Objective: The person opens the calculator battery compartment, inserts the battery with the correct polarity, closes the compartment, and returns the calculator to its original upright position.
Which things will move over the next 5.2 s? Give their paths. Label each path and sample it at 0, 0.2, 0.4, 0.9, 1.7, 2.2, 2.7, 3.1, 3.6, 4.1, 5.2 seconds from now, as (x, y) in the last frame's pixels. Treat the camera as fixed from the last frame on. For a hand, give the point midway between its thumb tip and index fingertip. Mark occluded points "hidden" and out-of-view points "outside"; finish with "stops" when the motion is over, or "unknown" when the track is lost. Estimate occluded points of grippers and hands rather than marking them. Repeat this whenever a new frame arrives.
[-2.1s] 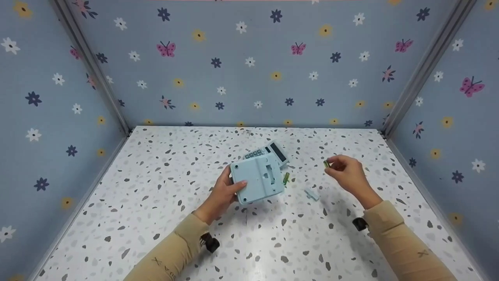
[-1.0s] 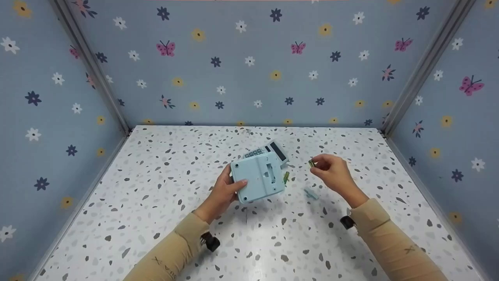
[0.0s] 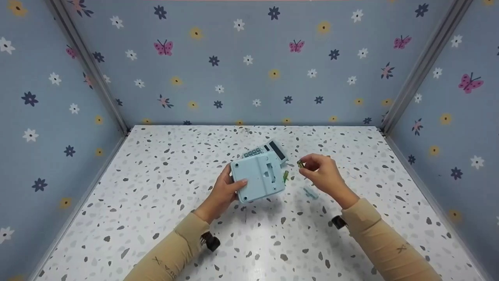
green battery: (301, 165) (298, 166) (294, 167) (289, 168) (283, 172) (279, 173) (276, 175) (276, 176) (276, 177) (276, 179) (277, 181)
right hand: (294, 162) (291, 163) (288, 165) (282, 167) (276, 169) (273, 168) (271, 168) (270, 169) (269, 168) stops

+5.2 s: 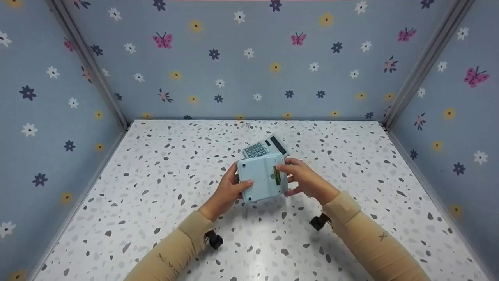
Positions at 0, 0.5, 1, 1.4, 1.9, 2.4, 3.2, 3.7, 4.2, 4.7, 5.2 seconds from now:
right hand: (273, 160) (273, 162) (273, 161) (273, 160) (275, 160) (280, 157) (291, 158) (296, 160) (299, 164) (301, 167) (302, 172)

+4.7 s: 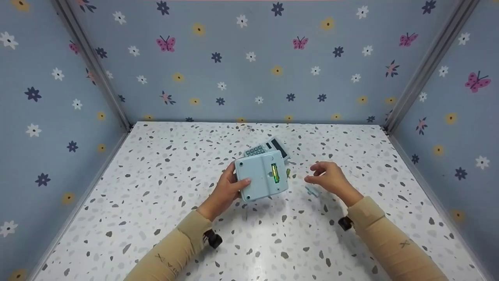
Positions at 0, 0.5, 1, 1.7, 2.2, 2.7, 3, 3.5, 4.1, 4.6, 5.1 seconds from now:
light blue battery cover: (313, 190) (313, 190) (313, 190) (312, 191) (311, 189) (309, 188) (309, 188) (310, 187) (311, 185) (310, 182) (307, 179)
right hand: (302, 170) (303, 175) (302, 180) (304, 184) (303, 185) (303, 185) (303, 186) (304, 184) (303, 181) (301, 178) (300, 174)

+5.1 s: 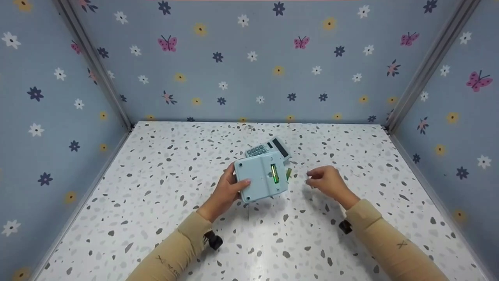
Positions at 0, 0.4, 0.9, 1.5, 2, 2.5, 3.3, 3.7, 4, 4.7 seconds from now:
light blue battery cover: (309, 179) (305, 177) (303, 176) (299, 175) (296, 173) (291, 172) (284, 172) stops
right hand: (301, 174) (298, 172) (296, 172) (293, 170) (290, 169) (286, 169) (278, 168) stops

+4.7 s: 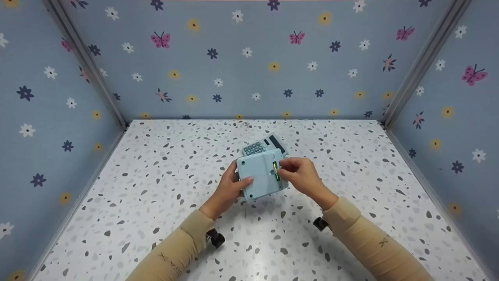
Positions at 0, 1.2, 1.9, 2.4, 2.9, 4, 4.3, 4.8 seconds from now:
left hand: (245, 163) (247, 164) (247, 165) (249, 165) (252, 166) (260, 176) (263, 181) (265, 184)
right hand: (271, 165) (272, 167) (273, 163) (274, 164) (275, 163) stops

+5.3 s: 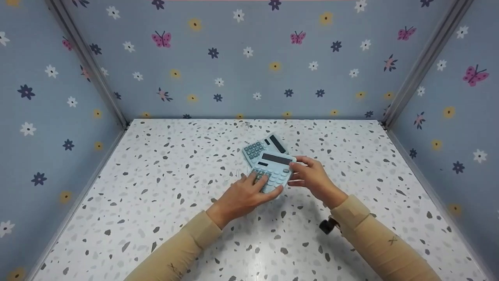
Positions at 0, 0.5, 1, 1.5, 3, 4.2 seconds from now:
light blue calculator: (272, 173) (275, 174) (278, 176) (279, 179) (280, 171) (296, 146)
left hand: (267, 186) (266, 182) (256, 178) (256, 175) (259, 173) (275, 150)
right hand: (283, 159) (286, 158) (291, 156) (291, 158) (294, 154) (309, 139)

